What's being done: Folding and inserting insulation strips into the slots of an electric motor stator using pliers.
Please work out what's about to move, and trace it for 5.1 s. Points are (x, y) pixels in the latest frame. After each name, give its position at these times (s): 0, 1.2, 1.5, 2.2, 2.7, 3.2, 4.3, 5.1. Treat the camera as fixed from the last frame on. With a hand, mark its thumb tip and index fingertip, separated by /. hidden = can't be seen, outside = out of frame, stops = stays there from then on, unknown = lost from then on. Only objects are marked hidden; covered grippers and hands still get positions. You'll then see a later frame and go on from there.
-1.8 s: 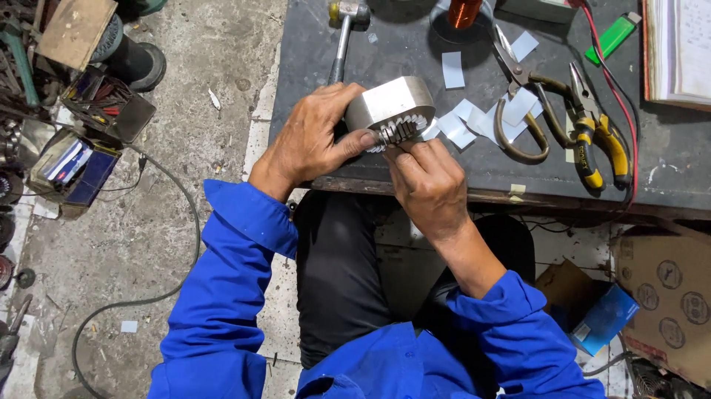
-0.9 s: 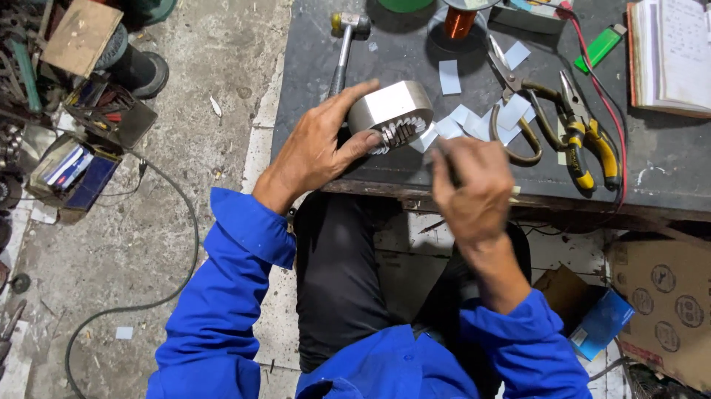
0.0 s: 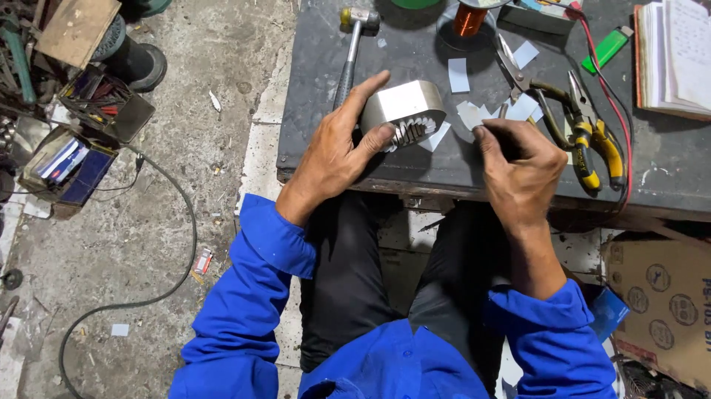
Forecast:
pale blue insulation strip: (472, 116) (396, 228) (407, 222) (411, 219) (435, 214) (420, 217) (428, 214) (438, 207)
left hand: (392, 130)/(386, 76) (409, 230)/(408, 211) (411, 221)/(412, 206) (420, 211)/(422, 207) (433, 210)/(432, 208) (424, 202)/(425, 206) (420, 203)/(423, 205) (432, 209)/(434, 189)
right hand: (477, 126)/(481, 124) (420, 226)/(410, 232) (427, 222)/(423, 214) (431, 221)/(428, 213) (436, 212)/(430, 207) (427, 220)/(424, 213) (435, 210)/(428, 210) (428, 206)/(427, 202)

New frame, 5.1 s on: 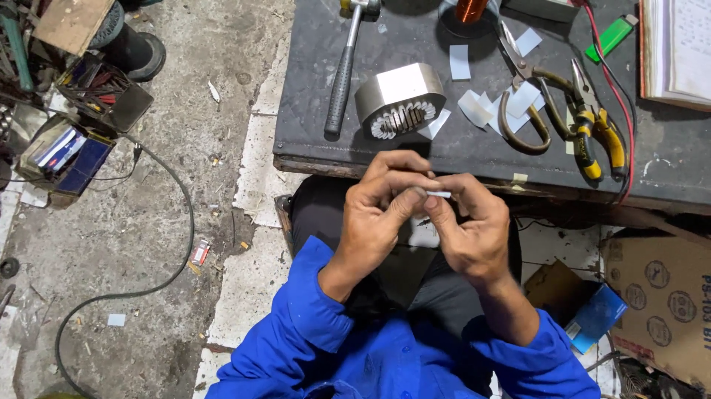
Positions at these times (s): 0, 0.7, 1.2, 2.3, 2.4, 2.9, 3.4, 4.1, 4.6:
pale blue insulation strip: (437, 194) (430, 181) (415, 190) (424, 195) (417, 192) (416, 195) (414, 195) (427, 192) (420, 207)
left hand: (430, 195)/(433, 175) (420, 177)/(426, 166) (420, 178)/(427, 172) (420, 177)/(424, 176) (415, 173)/(419, 174) (418, 176)/(422, 177) (408, 177)/(412, 183) (425, 183)/(427, 182) (422, 187)/(425, 190)
right hand: (426, 194)/(425, 190) (441, 181)/(439, 177) (437, 190)/(426, 188) (427, 189)/(422, 187) (427, 189)/(418, 185) (428, 194)/(421, 190) (422, 192)/(417, 190) (428, 192)/(427, 190) (429, 198)/(427, 197)

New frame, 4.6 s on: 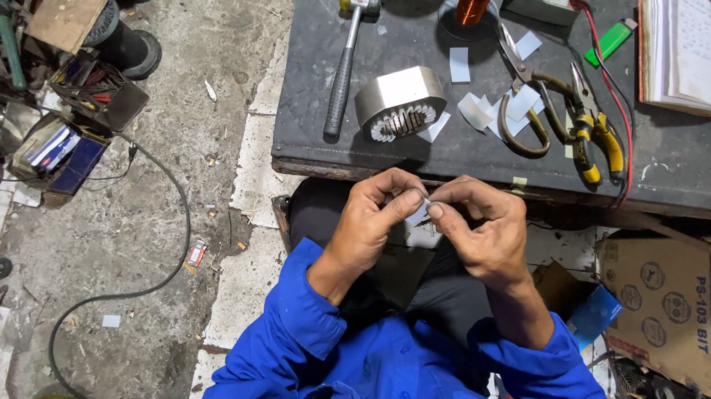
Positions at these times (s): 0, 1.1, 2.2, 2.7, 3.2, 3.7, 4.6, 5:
pale blue insulation strip: (420, 211) (369, 182) (385, 180) (391, 185) (395, 188) (400, 181) (400, 181) (405, 188)
yellow and black long-nose pliers: (588, 119) (589, 118) (473, 198) (467, 200) (460, 208) (465, 207) (458, 207) (460, 214)
left hand: (422, 191)/(425, 193) (392, 175)/(398, 176) (404, 183)/(411, 183) (412, 186)/(411, 187) (412, 190)/(415, 184) (418, 189)/(422, 189) (412, 189)/(417, 192) (421, 199)/(420, 206)
right hand: (429, 201)/(427, 201) (569, 140)/(613, 118) (490, 211)/(469, 164) (489, 216)/(471, 174) (473, 213)/(458, 198) (480, 209)/(464, 197) (472, 207)/(462, 202) (472, 216)/(454, 203)

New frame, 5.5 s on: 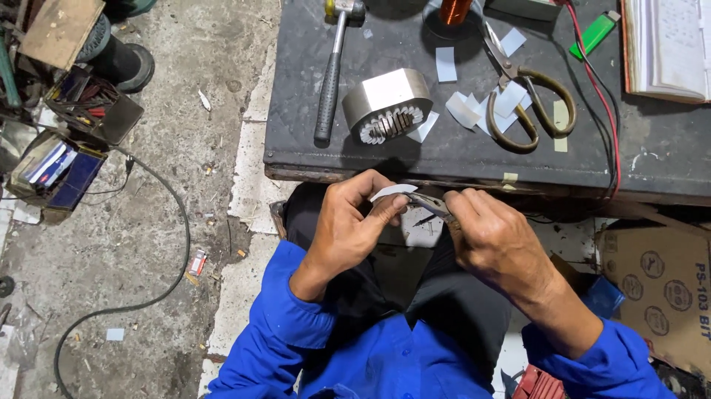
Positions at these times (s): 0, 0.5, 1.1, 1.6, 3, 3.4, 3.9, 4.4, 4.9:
pale blue insulation strip: (394, 190) (395, 188) (398, 175) (400, 181) (433, 214) (396, 181) (400, 183) (400, 188) (407, 187)
yellow and black long-nose pliers: (447, 212) (439, 218) (429, 217) (433, 222) (507, 210) (481, 202) (477, 196) (468, 205) (470, 204)
left hand: (406, 196)/(403, 202) (408, 191)/(401, 205) (407, 177)/(410, 184) (419, 186)/(423, 184) (449, 221)/(443, 206) (418, 187)/(420, 182) (420, 188)/(424, 184) (418, 192)/(414, 189) (428, 195)/(430, 182)
right hand: (467, 212)/(447, 203) (435, 218)/(429, 206) (418, 217)/(422, 210) (419, 225)/(419, 217) (450, 212)/(470, 196) (463, 198)/(466, 175) (493, 183)/(475, 163) (494, 220)/(480, 203) (485, 205)/(474, 194)

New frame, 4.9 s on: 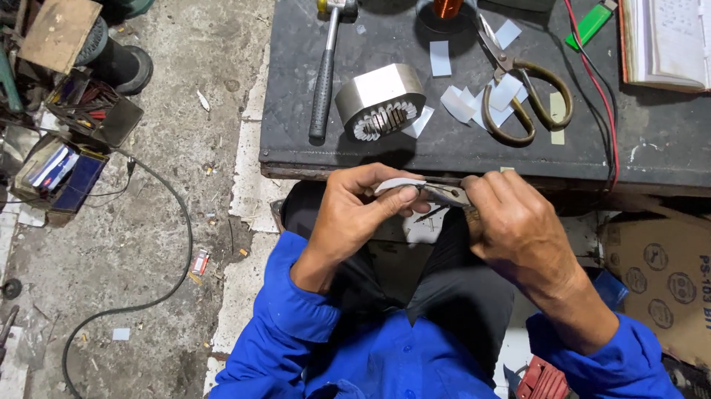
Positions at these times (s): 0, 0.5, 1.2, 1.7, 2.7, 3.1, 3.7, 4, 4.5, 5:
pale blue insulation strip: (400, 184) (398, 187) (401, 191) (404, 186) (396, 164) (396, 165) (379, 153) (402, 168) (424, 189) (430, 194)
yellow and black long-nose pliers: (464, 199) (455, 206) (456, 209) (449, 215) (432, 208) (428, 209) (517, 149) (547, 100) (552, 107) (552, 107)
left hand: (420, 192)/(423, 179) (414, 192)/(414, 190) (413, 195)/(415, 201) (415, 196)/(410, 204) (403, 169)/(413, 174) (408, 173)/(418, 169) (386, 160)/(402, 156) (398, 173)/(417, 191) (415, 189)/(414, 210) (434, 205)/(433, 197)
right hand: (479, 200)/(468, 189) (468, 213)/(459, 206) (469, 211)/(458, 202) (444, 210)/(439, 205) (420, 209)/(428, 207) (420, 210)/(424, 208) (488, 151)/(505, 143) (532, 112)/(566, 87) (448, 197)/(436, 193) (441, 195)/(438, 197)

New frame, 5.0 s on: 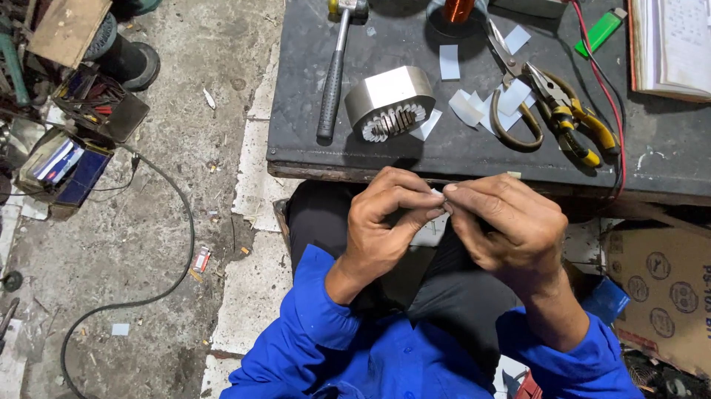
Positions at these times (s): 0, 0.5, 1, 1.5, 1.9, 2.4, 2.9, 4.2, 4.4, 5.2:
pale blue insulation strip: (438, 195) (435, 229) (435, 206) (429, 201) (430, 195) (421, 197) (414, 215) (404, 152) (399, 142) (395, 134)
left hand: (441, 206)/(440, 198) (437, 214)/(445, 213) (430, 212)/(431, 216) (434, 201)/(423, 193) (416, 191)/(409, 190) (429, 211)/(421, 183) (417, 216)/(410, 196) (378, 118)/(352, 54) (387, 101)/(363, 102) (382, 83)/(354, 89)
right hand: (448, 196)/(446, 198) (442, 202)/(444, 208) (427, 226)/(431, 184) (433, 208)/(435, 203) (442, 200)/(453, 166) (423, 208)/(422, 201) (409, 224)/(409, 211) (405, 161)/(411, 145) (400, 149)/(406, 142) (396, 137)/(397, 132)

